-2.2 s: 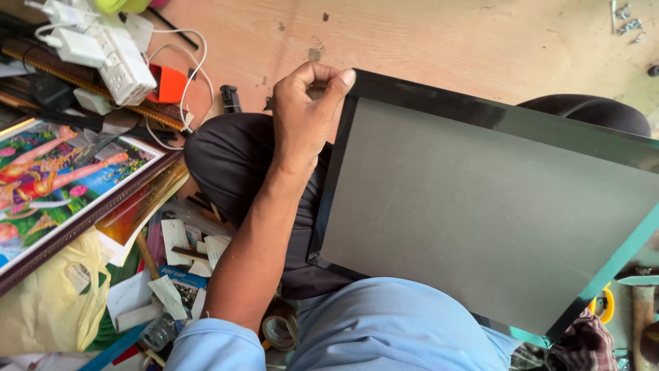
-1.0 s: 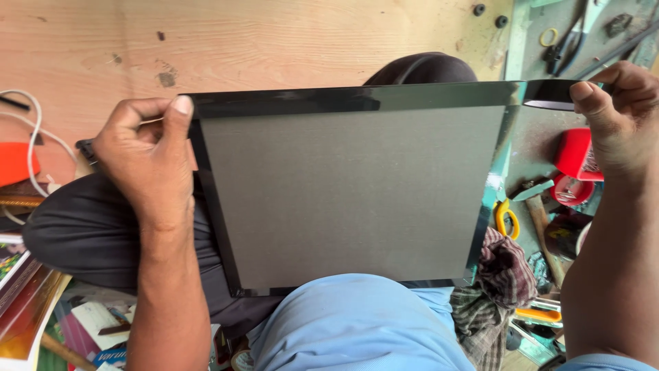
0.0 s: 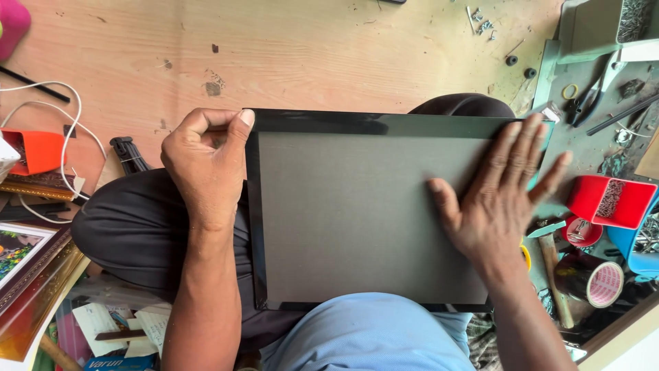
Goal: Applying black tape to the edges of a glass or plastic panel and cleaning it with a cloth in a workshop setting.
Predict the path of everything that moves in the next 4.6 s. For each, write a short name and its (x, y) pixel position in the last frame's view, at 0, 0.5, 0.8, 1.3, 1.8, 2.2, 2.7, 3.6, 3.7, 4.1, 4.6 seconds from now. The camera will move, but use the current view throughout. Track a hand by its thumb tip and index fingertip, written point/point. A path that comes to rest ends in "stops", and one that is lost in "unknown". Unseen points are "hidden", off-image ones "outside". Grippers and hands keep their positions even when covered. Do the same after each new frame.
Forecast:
grey panel with black edges: (381, 211) (380, 213) (383, 214) (377, 210) (369, 209) (357, 218) (373, 228) (383, 227) (385, 232) (387, 235) (412, 210)
yellow-handled scissors: (525, 254) (525, 254) (525, 254) (525, 254) (525, 254) (525, 254) (525, 254) (525, 254) (525, 254) (525, 254) (522, 223)
left hand: (248, 110)/(241, 119) (247, 110)/(240, 118) (245, 112)/(238, 117) (229, 106)/(236, 119) (186, 105)/(179, 85) (211, 104)/(229, 93) (237, 113)/(257, 108) (238, 116)/(255, 114) (229, 110)/(255, 113) (244, 105)/(249, 114) (565, 78)/(543, 64)
right hand: (436, 178)/(523, 125) (315, 197)/(373, 121) (263, 202)/(306, 121) (227, 201)/(258, 118) (213, 187)/(235, 108) (227, 233)/(215, 190) (238, 92)/(260, 49) (587, 117)/(640, 91) (579, 163)/(625, 141) (539, 226)/(573, 207) (503, 253)/(524, 245)

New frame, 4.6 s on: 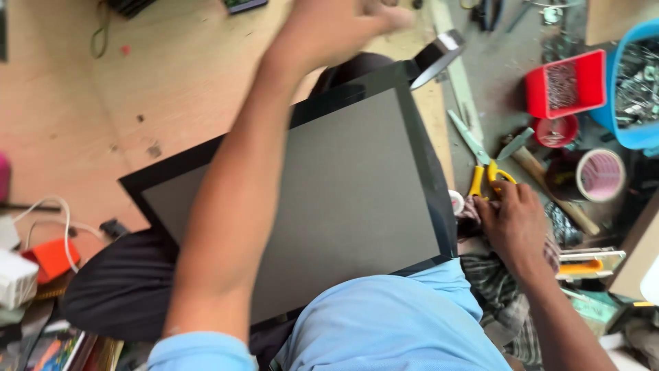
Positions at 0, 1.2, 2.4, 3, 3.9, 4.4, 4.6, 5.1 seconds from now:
grey panel with black edges: (314, 201) (314, 201) (314, 201) (294, 237) (277, 263) (265, 282) (166, 356) (305, 238)
narrow black tape roll: (437, 59) (511, 37) hidden outside outside outside outside (169, 232)
yellow-handled scissors: (484, 162) (486, 191) (470, 137) hidden hidden hidden hidden hidden
left hand: (400, 22)/(385, 17) (499, 53)/(516, 34) outside outside outside outside outside (205, 249)/(203, 223)
right hand: (479, 198)/(497, 182) (493, 218)/(486, 206) (462, 142)/(473, 108) (406, 120)/(408, 99) unknown

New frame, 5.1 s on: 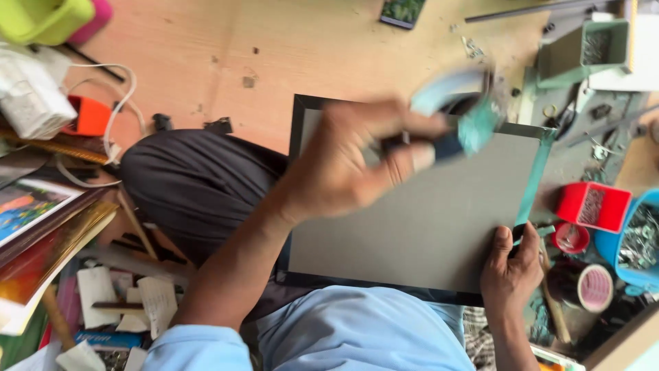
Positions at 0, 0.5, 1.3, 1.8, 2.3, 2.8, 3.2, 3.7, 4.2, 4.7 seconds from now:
grey panel with black edges: (407, 201) (381, 175) (381, 175) (381, 175) (381, 175) (390, 177) (392, 177) (385, 183) (380, 189) (379, 189)
narrow black tape roll: (458, 111) (451, 205) (441, 195) (494, 173) (538, 155) (576, 139) (569, 136) (517, 131) stops
left hand: (423, 148)/(434, 127) (432, 239)/(442, 224) (387, 188)/(390, 169) (272, 105)/(250, 98) (288, 101)/(273, 87) (289, 102)/(276, 87) (285, 100)/(274, 86) (282, 106)/(268, 88) stops
right hand: (503, 226)/(517, 218) (424, 248)/(452, 227) (418, 233)/(457, 225) unknown

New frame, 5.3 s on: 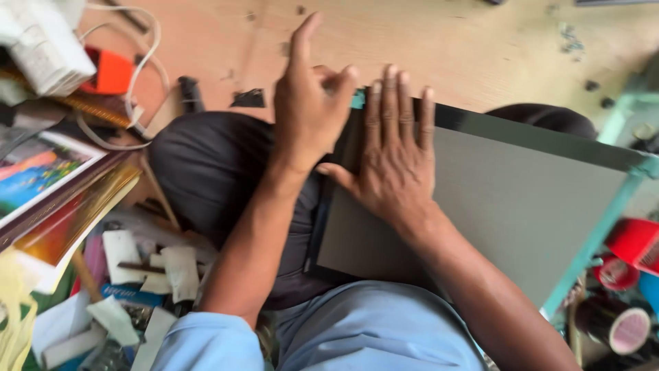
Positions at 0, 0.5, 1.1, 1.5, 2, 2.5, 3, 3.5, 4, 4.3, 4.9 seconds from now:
grey panel with black edges: (468, 206) (465, 214) (461, 212) (452, 210) (442, 216) (446, 213) (425, 213) (419, 212) stops
narrow black tape roll: (649, 167) (649, 167) (649, 167) (649, 167) (649, 167) (649, 167) (649, 167) (649, 167) (635, 173) (647, 172) outside
yellow-handled scissors: hidden hidden hidden hidden hidden hidden hidden (574, 238) (574, 238) (574, 238) (559, 231)
maroon checked cloth: (571, 296) (571, 296) (571, 296) (571, 296) (571, 296) (571, 296) (571, 296) (571, 296) (546, 304) (546, 328) (546, 328)
left hand: (350, 71)/(314, 16) (331, 60)/(291, 12) (315, 52)/(319, 27) (361, 86)/(358, 71) (362, 87)/(365, 91) (375, 83)/(377, 92) (347, 65)/(354, 77) (459, 72)/(465, 48) (650, 178)/(618, 161) (651, 184)/(637, 177) (650, 182)/outside
right hand: (314, 172)/(373, 85) (300, 157)/(356, 79) (305, 204)/(327, 134) (372, 106)/(377, 76) (558, 79)/(626, 26) outside outside (591, 259)/(636, 251) (510, 299)/(518, 304) (509, 298)/(516, 290) (517, 259)/(545, 253)

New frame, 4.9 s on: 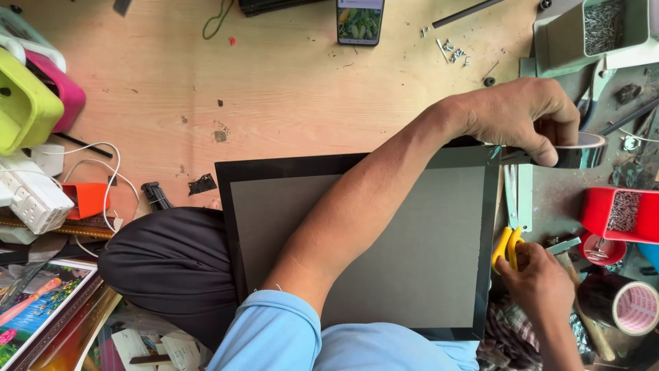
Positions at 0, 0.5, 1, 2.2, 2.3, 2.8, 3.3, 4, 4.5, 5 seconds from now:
grey panel with black edges: (360, 247) (360, 247) (360, 247) (355, 254) (354, 255) (341, 214) (337, 208) (339, 204) (339, 204) (358, 206)
narrow black tape roll: (568, 150) (576, 154) (588, 157) (310, 119) (300, 137) (232, 153) (170, 143) (422, 259) (495, 255) (534, 257)
yellow-handled scissors: (512, 227) (497, 264) (501, 230) (512, 212) stops
left hand: (549, 165)/(566, 153) (562, 155)/(572, 150) (572, 155)/(577, 149) (306, 129)/(307, 122) (295, 142)/(297, 135) (236, 163)/(232, 152) (202, 171)/(194, 162) (404, 304)/(394, 225) (355, 169)/(350, 172) (364, 49)/(355, 59)
right hand: (497, 261)/(526, 246) (493, 311)/(491, 289) (491, 278)/(492, 259) (487, 217)/(495, 205) (483, 254)/(490, 240) (527, 228)/(543, 200) (485, 215)/(521, 196) (402, 286)/(428, 284) (467, 282)/(498, 262) (521, 266)/(545, 255)

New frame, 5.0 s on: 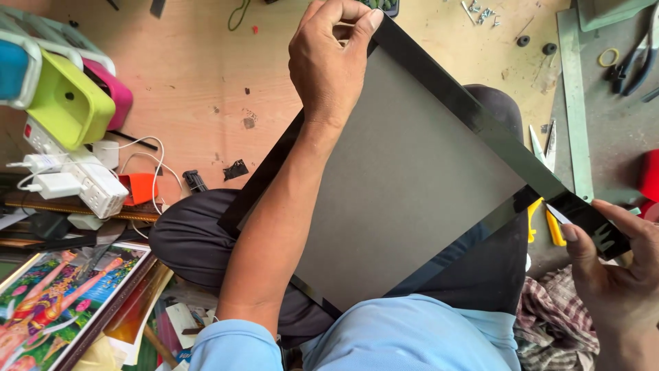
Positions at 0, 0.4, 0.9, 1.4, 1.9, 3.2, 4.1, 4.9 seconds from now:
grey panel with black edges: (386, 180) (385, 172) (389, 171) (388, 171) (390, 181) (389, 169) (398, 167) (398, 184)
narrow black tape roll: (589, 227) (587, 224) (582, 215) (580, 209) (568, 209) (569, 192) (583, 211) (618, 238)
left hand: (376, 11)/(368, 23) (380, 13)/(374, 23) (386, 11)/(378, 20) (381, 14)/(376, 20) (350, 16)/(338, 2) (513, 219)/(526, 128) (551, 280)/(578, 206) (592, 217)/(618, 192)
right hand: (572, 237)/(601, 223) (567, 230)/(593, 217) (558, 213)/(590, 199) (554, 205)/(586, 190) (557, 211)/(571, 184) (561, 196)/(574, 168) (568, 213)/(603, 176) (616, 235)/(628, 229)

